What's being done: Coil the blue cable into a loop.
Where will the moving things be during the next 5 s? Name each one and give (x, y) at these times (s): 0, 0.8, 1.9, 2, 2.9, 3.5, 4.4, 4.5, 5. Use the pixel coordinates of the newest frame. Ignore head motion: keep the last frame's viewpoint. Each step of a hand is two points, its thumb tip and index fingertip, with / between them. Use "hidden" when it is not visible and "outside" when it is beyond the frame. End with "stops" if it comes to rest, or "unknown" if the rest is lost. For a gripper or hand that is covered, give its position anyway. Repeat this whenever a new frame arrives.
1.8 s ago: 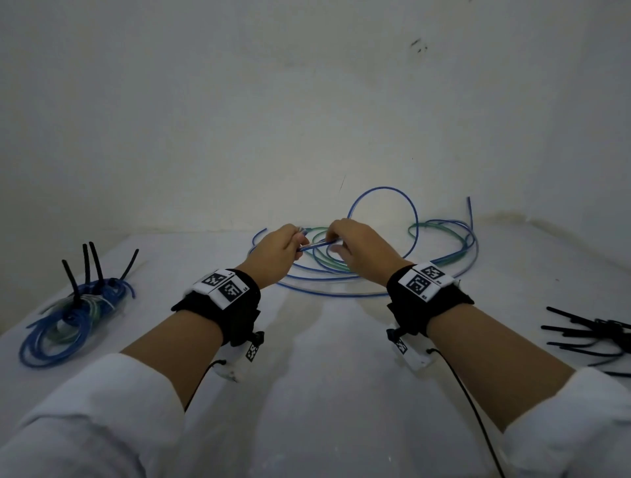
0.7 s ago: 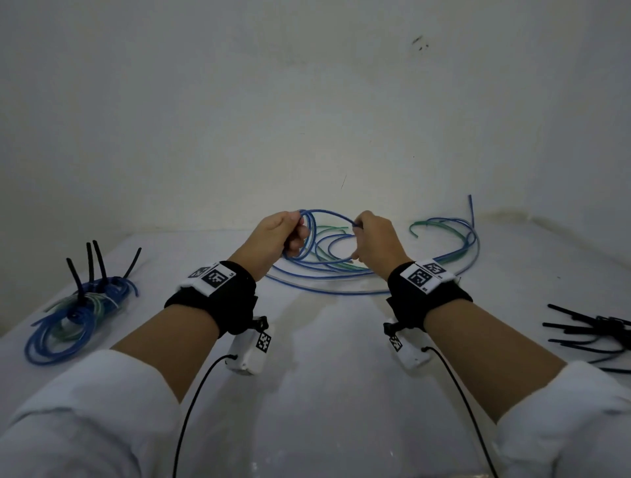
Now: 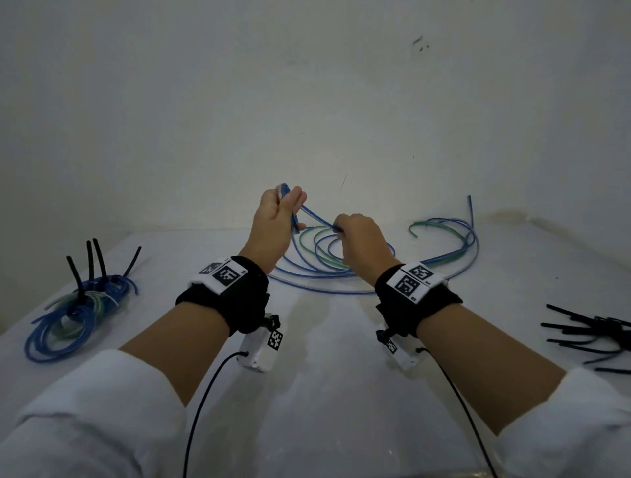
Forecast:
blue cable: (292, 209) (310, 234) (316, 233) (317, 233) (304, 207) (316, 242) (317, 239) (317, 241) (326, 244)
left hand: (292, 190)/(295, 192) (305, 223)/(308, 230) (318, 221)/(321, 234) (314, 220)/(317, 233) (295, 192)/(310, 193) (311, 230)/(310, 247) (315, 213)/(319, 235) (321, 214)/(321, 234) (325, 223)/(324, 233)
right hand: (348, 238)/(338, 233) (333, 236)/(329, 238) (333, 223)/(331, 221) (334, 220)/(336, 216) (347, 246)/(341, 250) (346, 237)/(336, 234) (331, 224)/(327, 217) (330, 225)/(331, 222) (342, 234)/(332, 214)

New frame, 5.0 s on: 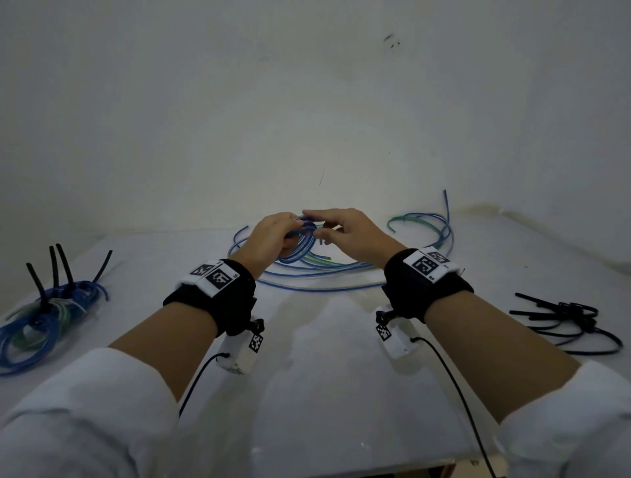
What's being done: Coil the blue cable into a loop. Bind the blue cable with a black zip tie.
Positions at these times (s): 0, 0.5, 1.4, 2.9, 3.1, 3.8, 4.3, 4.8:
blue cable: (299, 241) (353, 251) (506, 272) (340, 241) (326, 236) (317, 224) (311, 229) (311, 232)
black zip tie: hidden hidden hidden (353, 202) (343, 200) (334, 198) (325, 208) (327, 211)
left hand: (297, 220)/(295, 230) (346, 221)/(349, 237) (499, 240)/(500, 261) (329, 211)/(334, 221) (317, 208)/(324, 219) (310, 198)/(316, 204) (308, 202)/(309, 203) (310, 205)/(311, 208)
right hand: (314, 230)/(305, 211) (362, 235)/(359, 233) (604, 336)/(593, 334) (351, 212)/(346, 213) (341, 208)/(336, 208) (335, 191)/(332, 193) (327, 205)/(326, 207) (329, 208)/(327, 212)

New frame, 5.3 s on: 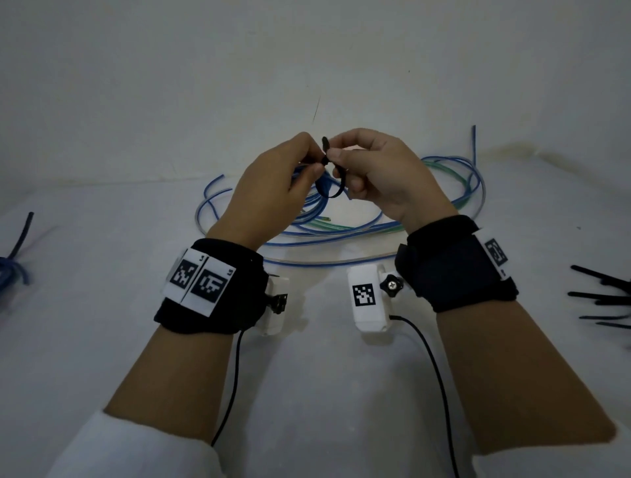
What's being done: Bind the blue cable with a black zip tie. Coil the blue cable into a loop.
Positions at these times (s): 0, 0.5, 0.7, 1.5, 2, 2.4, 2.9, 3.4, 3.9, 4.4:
blue cable: (314, 197) (313, 214) (318, 217) (237, 181) (128, 214) (51, 242) (41, 270) (48, 277) (55, 285) (55, 285)
black zip tie: (333, 168) (336, 174) (339, 170) (228, 113) (114, 150) (44, 179) (47, 220) (55, 229) (64, 239) (64, 239)
blue cable: (320, 264) (320, 264) (320, 264) (320, 264) (320, 264) (320, 264) (320, 264) (320, 264) (277, 264) (277, 214)
left hand: (318, 162)/(318, 164) (319, 178)/(330, 176) (324, 177)/(332, 179) (237, 132)/(238, 136) (145, 185)/(165, 170) (76, 215)/(81, 211) (48, 246)/(53, 249) (149, 203)/(148, 207) (260, 255)/(261, 236) (251, 209)/(260, 209)
right hand: (330, 155)/(327, 151) (345, 153)/(349, 149) (348, 151)/(349, 149) (285, 154)/(272, 147) (164, 194)/(162, 186) (108, 219)/(115, 210) (101, 248)/(109, 250) (206, 223)/(208, 228) (321, 256)/(311, 254) (311, 216)/(302, 206)

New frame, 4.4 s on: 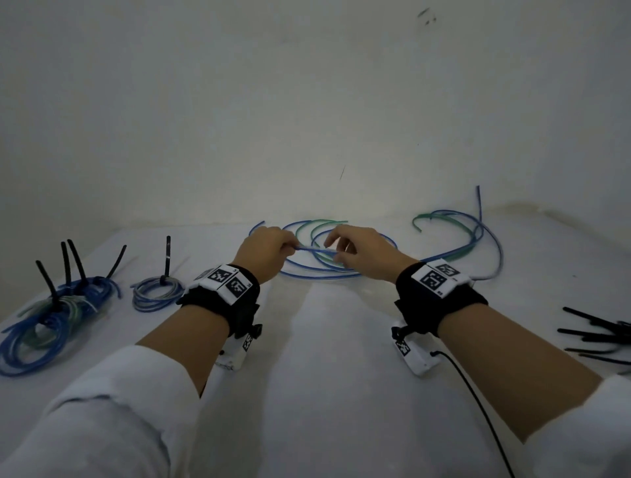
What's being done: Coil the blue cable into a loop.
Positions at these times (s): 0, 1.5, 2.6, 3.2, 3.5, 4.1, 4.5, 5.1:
blue cable: (315, 249) (301, 219) (300, 228) (309, 233) (320, 244) (318, 248) (319, 244) (305, 239)
left hand: (290, 248)/(296, 248) (295, 209)/(310, 212) (281, 202)/(285, 218) (303, 210)/(309, 216) (314, 231)/(315, 245) (312, 232)/(314, 247) (315, 231)/(319, 247) (299, 216)/(309, 232)
right hand: (336, 255)/(329, 247) (338, 253)/(333, 253) (365, 239)/(360, 239) (340, 250)/(341, 250) (338, 244)/(338, 240) (331, 247)/(335, 253) (335, 240)/(337, 238) (352, 224)/(349, 225)

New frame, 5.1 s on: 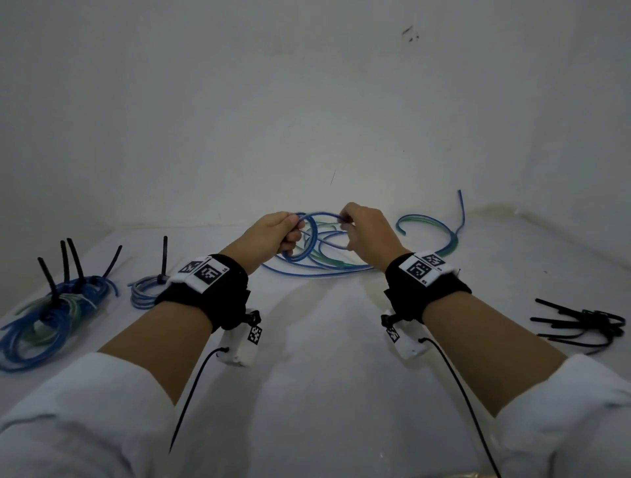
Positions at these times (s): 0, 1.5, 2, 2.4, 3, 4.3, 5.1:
blue cable: (302, 237) (309, 236) (305, 237) (305, 238) (303, 244) (300, 215) (307, 237)
left hand: (296, 215)/(305, 229) (305, 224)/(306, 232) (304, 228)/(308, 236) (304, 223)/(311, 231) (307, 229)/(311, 241) (288, 198)/(300, 207) (301, 225)/(300, 234)
right hand: (344, 223)/(342, 224) (326, 234)/(323, 234) (315, 238)/(319, 238) (327, 229)/(322, 228) (329, 226)/(325, 228) (348, 232)/(342, 232) (329, 235)/(324, 234)

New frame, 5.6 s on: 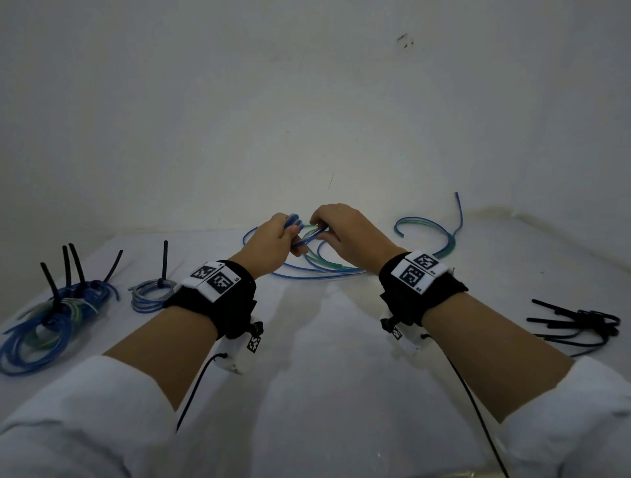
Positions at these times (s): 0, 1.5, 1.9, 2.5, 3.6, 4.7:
blue cable: (300, 234) (312, 242) (328, 244) (356, 246) (421, 253) (513, 269)
left hand: (297, 221)/(298, 227) (306, 218)/(313, 234) (324, 218)/(329, 234) (346, 219)/(360, 235) (420, 230)/(426, 242) (512, 233)/(511, 259)
right hand: (319, 233)/(317, 227) (331, 224)/(320, 215) (340, 235)/(330, 215) (370, 233)/(362, 235) (430, 243)/(424, 243) (615, 326)/(590, 316)

